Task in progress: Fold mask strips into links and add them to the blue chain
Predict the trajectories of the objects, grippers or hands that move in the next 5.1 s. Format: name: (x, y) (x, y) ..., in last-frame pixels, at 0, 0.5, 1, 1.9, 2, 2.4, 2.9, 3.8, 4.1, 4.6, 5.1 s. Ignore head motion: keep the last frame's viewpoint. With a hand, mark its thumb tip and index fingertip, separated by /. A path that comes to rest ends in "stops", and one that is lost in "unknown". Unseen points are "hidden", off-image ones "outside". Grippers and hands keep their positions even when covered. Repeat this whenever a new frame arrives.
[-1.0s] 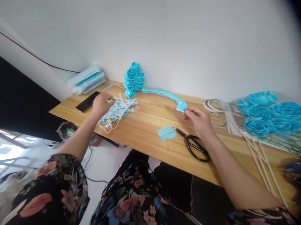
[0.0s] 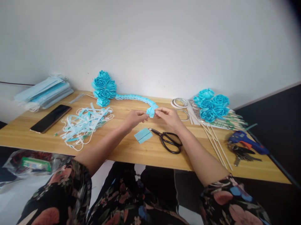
folded blue mask link: (151, 112) (169, 99) (170, 108) (171, 111) (171, 111) (170, 112) (172, 112) (169, 112) stops
left hand: (149, 116)/(147, 120) (151, 112)/(153, 115) (154, 113)/(156, 115) (160, 112)/(157, 116) (160, 112)/(157, 116) (161, 112)/(161, 115) (159, 112)/(163, 112) stops
right hand: (156, 112)/(154, 112) (172, 101)/(173, 104) (173, 108)/(175, 110) (175, 113)/(174, 113) (175, 113)/(174, 113) (174, 114)/(172, 114) (176, 116)/(174, 115) (170, 115)/(171, 115) (170, 115)/(170, 116) (175, 111)/(173, 112) (172, 113)/(171, 114)

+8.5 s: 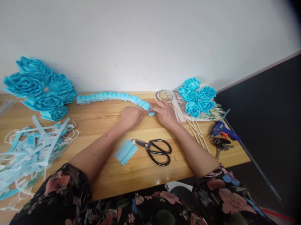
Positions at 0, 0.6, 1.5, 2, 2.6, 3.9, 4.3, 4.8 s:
right hand: (157, 110)/(150, 112) (160, 109)/(153, 110) (161, 108)/(154, 109) (159, 109)/(153, 110) (158, 111)/(153, 116) (159, 110)/(151, 110) (162, 108)/(155, 108) (164, 107)/(157, 103)

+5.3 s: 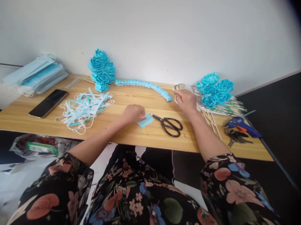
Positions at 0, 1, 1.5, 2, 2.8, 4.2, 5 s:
black scissors: (168, 125) (168, 125) (166, 125) (169, 113) (165, 116) (161, 121) (161, 121)
blue and white mask square: (145, 121) (129, 110) (130, 110) stops
small white tape piece: (151, 114) (151, 114) (151, 114) (164, 92) (148, 106) (148, 108) (146, 106)
left hand: (144, 117)/(142, 116) (149, 115)/(150, 113) (146, 107)/(147, 106) (139, 98)/(141, 99) (147, 103)/(146, 103) (147, 105)/(144, 108) (145, 103)/(143, 106)
right hand: (179, 95)/(172, 92) (166, 105)/(167, 109) (170, 127)/(165, 120) (167, 115)/(162, 109) (159, 118)/(153, 111) (150, 107)/(151, 109) (153, 108)/(153, 111)

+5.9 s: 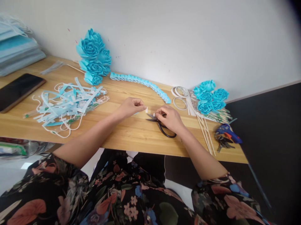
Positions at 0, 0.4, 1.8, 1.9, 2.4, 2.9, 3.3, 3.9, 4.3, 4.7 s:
blue and white mask square: (136, 112) (136, 112) (136, 112) (136, 112) (136, 112) (136, 112) (136, 112) (128, 111) (136, 103) (140, 93)
small white tape piece: (146, 110) (146, 110) (147, 108) (147, 108) (151, 108) (152, 113) (152, 116) (153, 122) stops
left hand: (148, 108)/(143, 111) (148, 108)/(143, 110) (148, 109)/(145, 112) (148, 109)/(145, 112) (148, 107)/(147, 108) (145, 102)/(144, 107) (144, 102)/(145, 106) (135, 89)/(135, 97) (143, 98)/(142, 96) (143, 96)/(140, 97)
right hand: (157, 114)/(157, 116) (157, 116)/(157, 119) (150, 111)/(148, 108) (150, 111)/(148, 107) (154, 108)/(152, 104) (152, 113)/(148, 112) (150, 117)/(146, 115) (137, 106)/(137, 106) (142, 103)/(140, 102) (149, 95)/(144, 93)

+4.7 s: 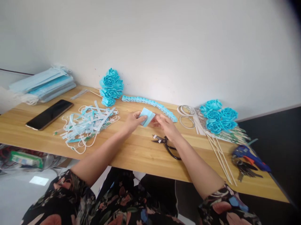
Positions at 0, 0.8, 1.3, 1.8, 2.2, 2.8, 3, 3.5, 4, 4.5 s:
blue and white mask square: (147, 117) (162, 111) (149, 117) (151, 121) (145, 114) (147, 114) (149, 113) (150, 115) stops
left hand: (149, 117)/(147, 117) (148, 111)/(149, 119) (150, 118)/(150, 116) (154, 123)/(153, 121) (148, 115)/(148, 113) (149, 113)/(152, 114) (152, 118)/(153, 114) (152, 119)/(152, 114) (151, 118)/(150, 123) (152, 119)/(151, 123)
right hand: (155, 116)/(151, 114) (161, 115)/(160, 116) (157, 117)/(156, 110) (157, 117)/(157, 109) (160, 117)/(157, 112) (155, 119)/(155, 120) (156, 118)/(155, 120) (154, 119)/(153, 119) (155, 117)/(158, 124) (157, 116)/(157, 122)

